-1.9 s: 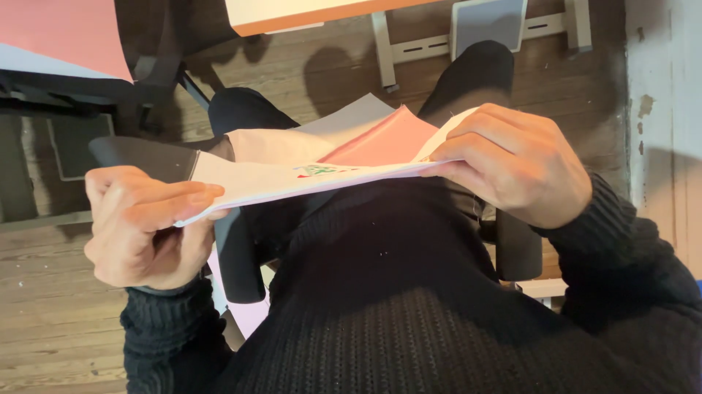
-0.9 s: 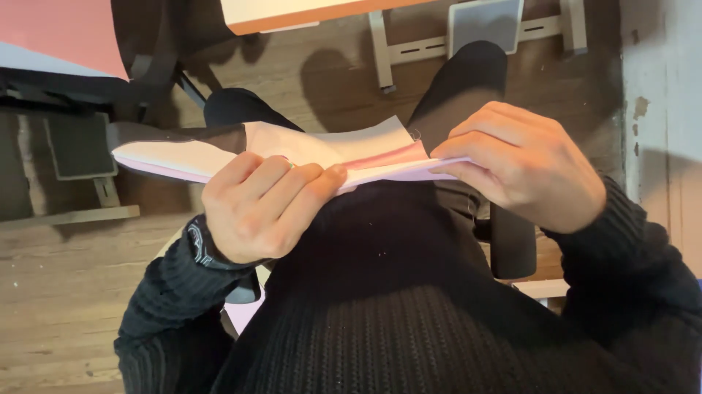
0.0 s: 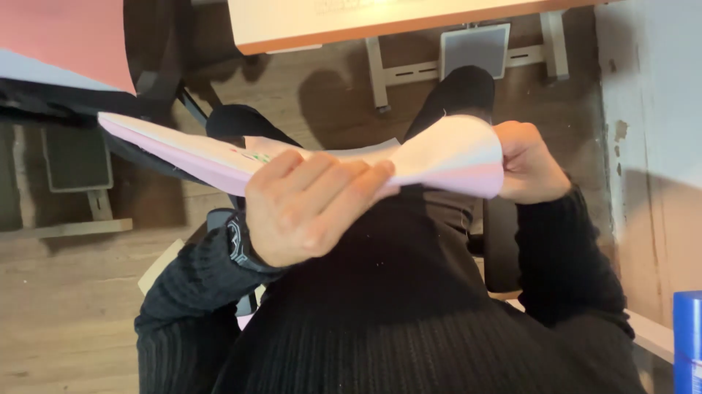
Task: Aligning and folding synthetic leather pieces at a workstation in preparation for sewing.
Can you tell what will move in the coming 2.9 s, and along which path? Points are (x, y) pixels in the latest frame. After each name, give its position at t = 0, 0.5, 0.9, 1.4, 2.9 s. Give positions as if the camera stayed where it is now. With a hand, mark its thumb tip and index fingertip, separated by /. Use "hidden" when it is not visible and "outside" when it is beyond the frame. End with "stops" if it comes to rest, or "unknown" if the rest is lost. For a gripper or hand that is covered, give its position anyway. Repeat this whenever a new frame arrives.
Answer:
pink and white synthetic leather pieces: (329, 164) (349, 163) (343, 172) (336, 170) (422, 162)
left hand: (378, 184)/(382, 159) (399, 202)/(406, 162) (387, 207)/(395, 169) (367, 195)/(394, 167) (418, 164)/(407, 138)
right hand: (461, 168)/(452, 148) (443, 167)/(435, 153) (462, 172)/(453, 164) (484, 179)/(486, 136) (562, 228)/(578, 218)

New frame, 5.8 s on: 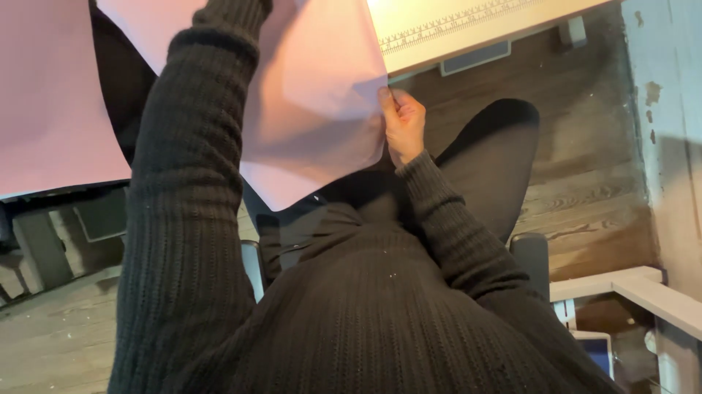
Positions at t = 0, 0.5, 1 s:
pink and white synthetic leather pieces: (291, 93) (290, 105) (296, 112)
right hand: (384, 93)/(376, 100) (383, 113)/(375, 117) (389, 105)/(382, 101)

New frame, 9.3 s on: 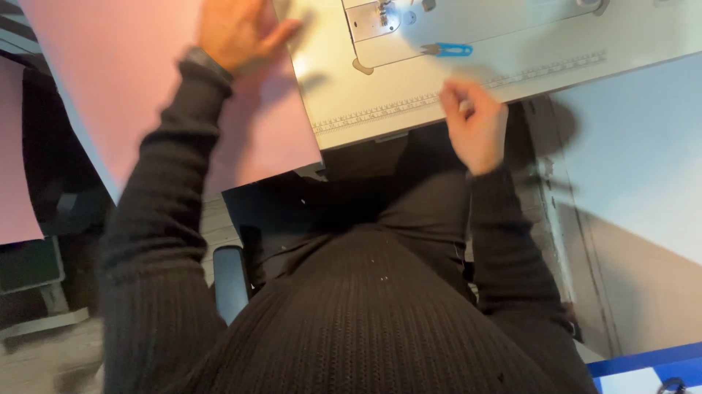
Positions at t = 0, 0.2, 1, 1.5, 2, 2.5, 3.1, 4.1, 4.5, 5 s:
pink and white synthetic leather pieces: (175, 77) (241, 173) stops
blue thread snips: (449, 50) (449, 50) (520, 12) (432, 133) (410, 132) (419, 140) (437, 144) (417, 145) (427, 145) (425, 151)
thin sewing needle: hidden hidden hidden (401, 135) (401, 135) (394, 130) hidden (406, 146) (399, 149) (390, 153)
left hand: (311, 29)/outside (392, 27)/(382, 3) (391, 56)/(393, 83) (397, 145)/(402, 165) (395, 139)/(403, 158) (398, 134)/(406, 147) (396, 144)/(401, 163) (401, 153)/(409, 167) (399, 155)/(408, 169) (405, 160)/(413, 173)
right hand: (442, 99)/(444, 94) (462, 42)/(466, 14) (519, 26)/(504, 22) (437, 123)/(419, 141) (416, 124)/(410, 143) (415, 122)/(421, 146) (433, 128)/(429, 153) (416, 132)/(421, 155) (421, 129)/(419, 155) (420, 135)/(417, 160)

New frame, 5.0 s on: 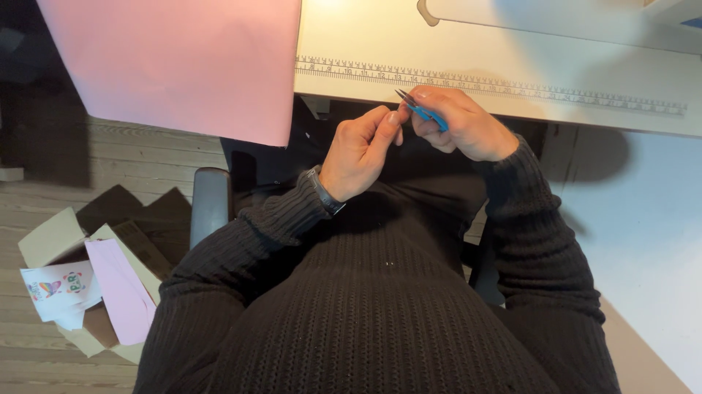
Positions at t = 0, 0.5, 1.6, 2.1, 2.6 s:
blue thread snips: (421, 111) (570, 46) (624, 67) stops
thin sewing needle: (380, 104) (369, 106) hidden hidden (424, 113)
black-handled scissors: hidden outside (539, 388) hidden hidden
left hand: (395, 116)/(399, 134) (364, 118)/(366, 143) (431, 113)/(413, 111) (468, 143)/(466, 142) (428, 154)/(419, 159)
right hand: (421, 91)/(408, 120) (558, 56)/(559, 33) (537, 385)/outside (590, 285)/(589, 289) unknown

